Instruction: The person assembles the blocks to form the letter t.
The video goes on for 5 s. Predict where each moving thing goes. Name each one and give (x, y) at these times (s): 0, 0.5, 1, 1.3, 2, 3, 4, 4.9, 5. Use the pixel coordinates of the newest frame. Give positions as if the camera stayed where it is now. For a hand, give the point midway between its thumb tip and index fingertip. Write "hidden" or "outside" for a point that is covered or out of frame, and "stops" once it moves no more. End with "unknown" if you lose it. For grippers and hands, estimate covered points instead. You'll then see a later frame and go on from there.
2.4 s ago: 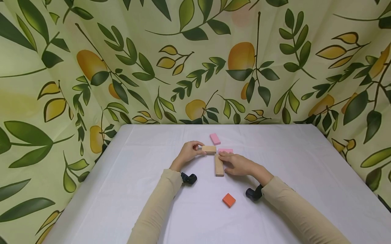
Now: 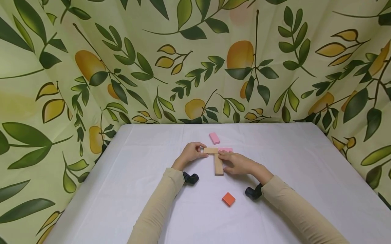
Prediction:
left hand: (209, 153) (208, 152) (207, 153) (207, 154) (211, 156) (221, 162) stops
right hand: (223, 164) (223, 164) (224, 160) (225, 156) (226, 150) (227, 143) (223, 140) (217, 138) (217, 138)

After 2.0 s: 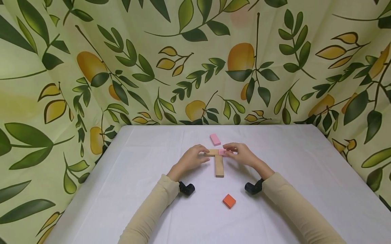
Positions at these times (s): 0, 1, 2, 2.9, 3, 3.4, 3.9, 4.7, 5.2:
left hand: (211, 157) (221, 163) stops
right hand: (226, 151) (228, 145) (224, 141) (218, 140) (218, 139) (217, 140) (218, 141) (219, 141) (221, 142)

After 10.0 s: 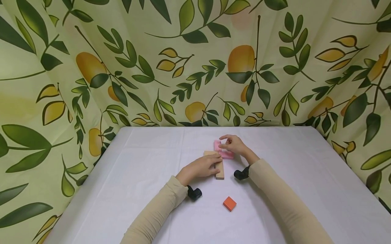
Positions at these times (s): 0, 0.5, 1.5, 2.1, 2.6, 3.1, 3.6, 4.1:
right hand: (222, 144) (221, 146) (221, 149) (221, 152) (223, 154) (225, 158) (226, 164) (227, 172)

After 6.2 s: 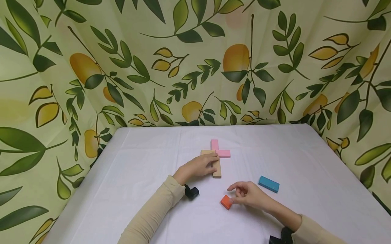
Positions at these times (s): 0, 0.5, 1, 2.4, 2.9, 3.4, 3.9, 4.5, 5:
orange square block: (227, 202) (227, 202) (227, 202) (227, 201) (227, 200) (226, 197) (225, 193) (223, 189) (223, 187)
right hand: (231, 198) (231, 203) (231, 206) (230, 206) (229, 205) (228, 201) (227, 197) (225, 193) (224, 190)

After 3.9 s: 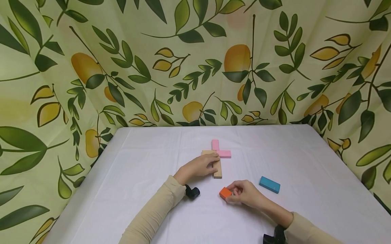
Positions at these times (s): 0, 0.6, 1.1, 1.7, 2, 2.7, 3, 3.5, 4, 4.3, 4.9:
orange square block: (225, 193) (224, 190) (223, 187) (222, 184) stops
right hand: (228, 197) (226, 193) (225, 190) (224, 187) (224, 187) (224, 187) (224, 186) (224, 186) (225, 186) (226, 185) (231, 185)

